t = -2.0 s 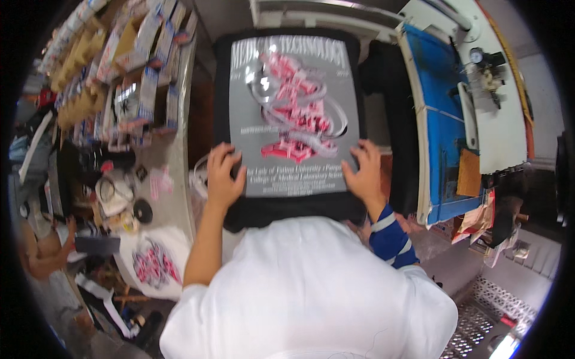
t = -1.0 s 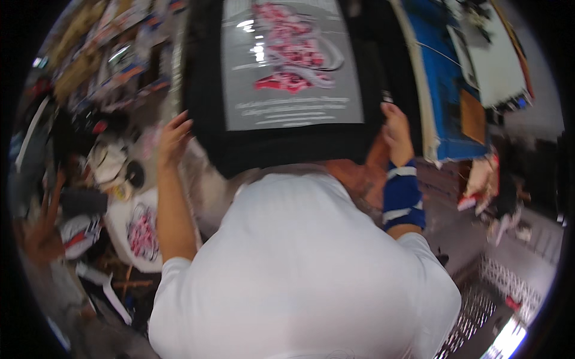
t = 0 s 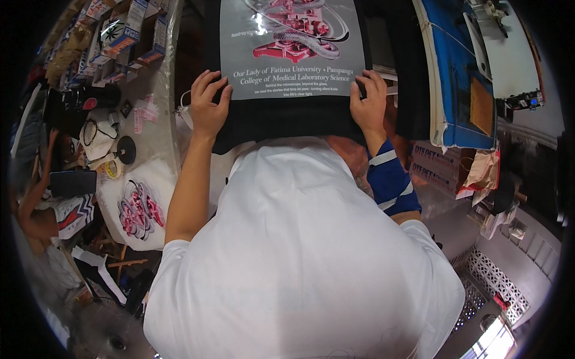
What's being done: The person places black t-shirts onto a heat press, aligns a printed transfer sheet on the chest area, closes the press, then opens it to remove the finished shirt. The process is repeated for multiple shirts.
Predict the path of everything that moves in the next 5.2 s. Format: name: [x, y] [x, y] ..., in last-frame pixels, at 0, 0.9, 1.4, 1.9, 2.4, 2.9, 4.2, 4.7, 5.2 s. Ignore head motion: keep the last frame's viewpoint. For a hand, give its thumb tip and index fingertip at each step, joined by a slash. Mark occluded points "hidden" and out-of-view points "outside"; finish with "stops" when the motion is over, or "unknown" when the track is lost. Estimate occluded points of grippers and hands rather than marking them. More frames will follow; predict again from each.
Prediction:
black t-shirt with transfer film: [289, 58] [289, 58] [294, 55] [287, 48] outside stops
blue and white heat press head: [472, 63] [472, 63] [472, 63] [472, 63] [468, 54] [466, 56] [431, 32] [331, 6] [300, 16]
left hand: [228, 87]/[225, 79] [225, 84]/[224, 79] [178, 85]/[184, 81] [180, 87]/[181, 82] [226, 96]/[225, 90] [289, 104]/[294, 95] [204, 117]/[200, 111] [190, 156]/[188, 154] [267, 193]/[265, 191]
right hand: [354, 85]/[358, 78] [356, 83]/[360, 78] [389, 76]/[385, 72] [393, 82]/[392, 79] [499, 112]/[507, 118] [488, 98]/[503, 109] [454, 72]/[472, 83] [342, 44]/outside [265, 40]/outside

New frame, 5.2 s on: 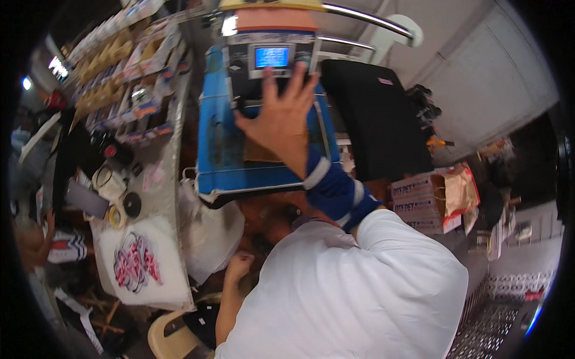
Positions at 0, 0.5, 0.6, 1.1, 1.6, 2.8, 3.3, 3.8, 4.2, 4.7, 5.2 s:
black t-shirt with pink print: [377, 118] [377, 118] [377, 118] [404, 127] [443, 184] [389, 190] [398, 171] [382, 109] [356, 127] [365, 133] [366, 131]
blue and white heat press head: [265, 103] [257, 88] stops
left hand: [253, 257]/[252, 257] [335, 179]/[335, 177] [338, 177]/[338, 177] [369, 94]/[372, 97] [438, 192]/[449, 177] [362, 214]/[352, 204] [368, 163]/[369, 156] [347, 36]/[339, 33] [314, 54]/[311, 55] [364, 77]/[362, 69] [345, 102]/[339, 93]
right hand: [241, 114]/[268, 67] [354, 172]/[351, 160] [367, 176]/[365, 164] [474, 180]/[464, 171] [461, 202]/[457, 200] [452, 176]/[449, 170] [451, 160]/[448, 155] [437, 66]/[436, 65] [396, 74]/[393, 75] [369, 76]/[370, 69] [400, 102]/[402, 97]

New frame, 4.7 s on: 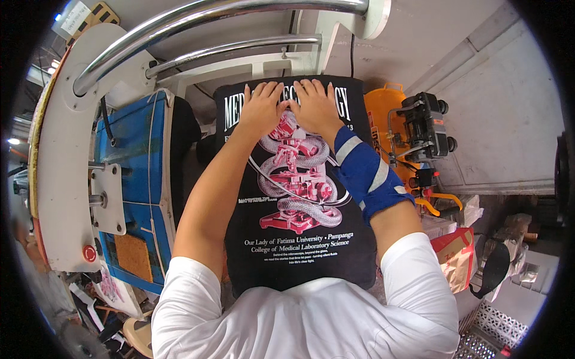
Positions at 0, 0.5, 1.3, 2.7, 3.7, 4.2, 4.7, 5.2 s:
blue and white heat press head: [108, 184] [108, 184] [108, 184] [108, 184] [108, 184] [108, 184] [102, 203] [104, 192]
left hand: [284, 101]/[282, 84] [233, 162]/[226, 146] [229, 254]/[219, 243] [180, 306]/[162, 297] [248, 282]/[247, 271] [200, 292]/[199, 287] [90, 273]/[79, 269] [93, 247]/[80, 235]
right hand: [292, 98]/[298, 82] [358, 141]/[370, 125] [381, 239]/[390, 234] [222, 105]/[235, 86] [286, 93]/[286, 84] [295, 119]/[299, 98] [306, 284]/[310, 259] [303, 274]/[300, 253]

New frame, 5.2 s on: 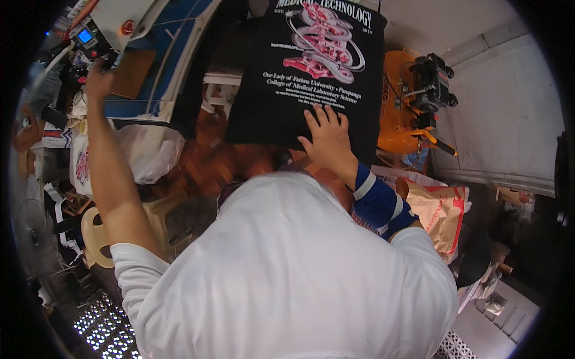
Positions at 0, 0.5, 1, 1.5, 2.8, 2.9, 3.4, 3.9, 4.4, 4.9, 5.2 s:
black t-shirt with transfer film: [202, 72] [202, 72] [202, 72] [202, 72] [43, 165] [51, 257] [154, 330] [156, 308] stops
printed transfer sheet: hidden [121, 60] [121, 60] [121, 60] hidden hidden [144, 343] [146, 315] stops
plain black t-shirt: hidden hidden [137, 232] [137, 232] [137, 232] [137, 232] [137, 232] [137, 232] [131, 229] [119, 225] [105, 213]
blue and white heat press head: [139, 40] [191, 45] [307, 22] [339, 39] hidden hidden hidden hidden [284, 27] stops
left hand: [107, 70]/[100, 60] [185, 103]/[180, 73] [131, 186]/[131, 181] [119, 127]/[131, 122] [61, 241]/[59, 228] [90, 330]/[83, 326] [215, 351]/[215, 353] [174, 284]/[179, 294] [137, 222]/[129, 225] [129, 228]/[129, 229] [106, 207]/[100, 203]
right hand: [302, 137]/[307, 110] [262, 61]/[275, 34] outside/[367, 6] [408, 34]/[428, 47] unknown

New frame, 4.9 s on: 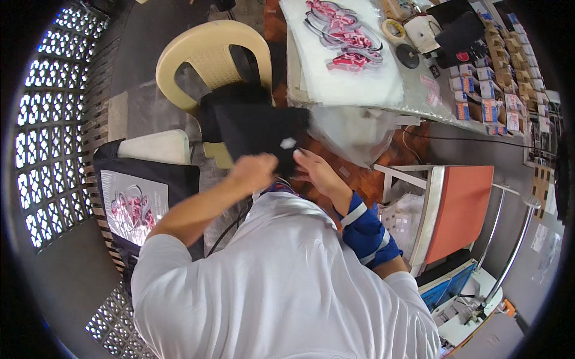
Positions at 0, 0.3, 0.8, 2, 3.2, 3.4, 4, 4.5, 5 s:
plain black t-shirt: [262, 135] [322, 177] [365, 241] [380, 225] [492, 234] [475, 213] [454, 203] [446, 200] [462, 209]
left hand: [274, 173]/[269, 167] [346, 205]/[355, 194] [342, 238]/[347, 233] [384, 175]/[388, 172] [521, 140]/[518, 133] [513, 146]/[511, 139] [491, 159]/[495, 155] [488, 157]/[483, 151] [469, 202]/[477, 203]
right hand: [295, 158]/[293, 156] [340, 213]/[347, 204] [370, 262]/[374, 261] [365, 281]/[369, 279] [474, 302]/[471, 303] [483, 273]/[482, 273] [480, 229]/[481, 231] [474, 234]/[468, 235] [469, 217]/[476, 220]

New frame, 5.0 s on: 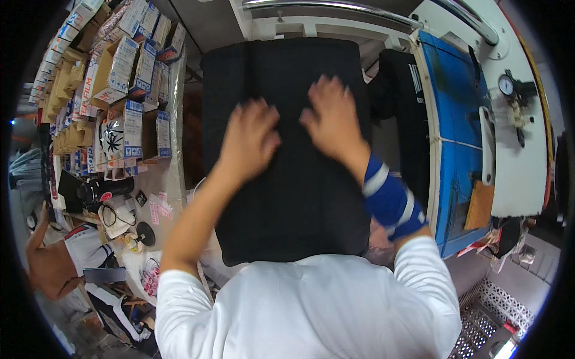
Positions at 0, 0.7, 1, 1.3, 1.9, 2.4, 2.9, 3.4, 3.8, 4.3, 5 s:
plain black t-shirt: [289, 148] [287, 163] [289, 160] [291, 153] [291, 166] [290, 171] [288, 167] [298, 148] [289, 141] [287, 136] [287, 136]
left hand: [274, 138]/[274, 114] [200, 212]/[205, 210] [202, 218]/[204, 212] [211, 211]/[213, 211] [204, 214]/[213, 212] [201, 216]/[207, 210] [202, 215]/[206, 207] [231, 208]/[234, 206] [194, 87]/[205, 84] [185, 79]/[190, 84] [189, 77]/[187, 79]
right hand: [307, 114]/[315, 87] [391, 198]/[386, 203] [390, 200]/[386, 201] [383, 197]/[382, 200] [374, 232]/[371, 226] [386, 201]/[381, 198] [390, 204]/[387, 198] [364, 212]/[359, 212] [377, 71]/[371, 72] [374, 66]/[374, 70] [381, 62]/[382, 69]

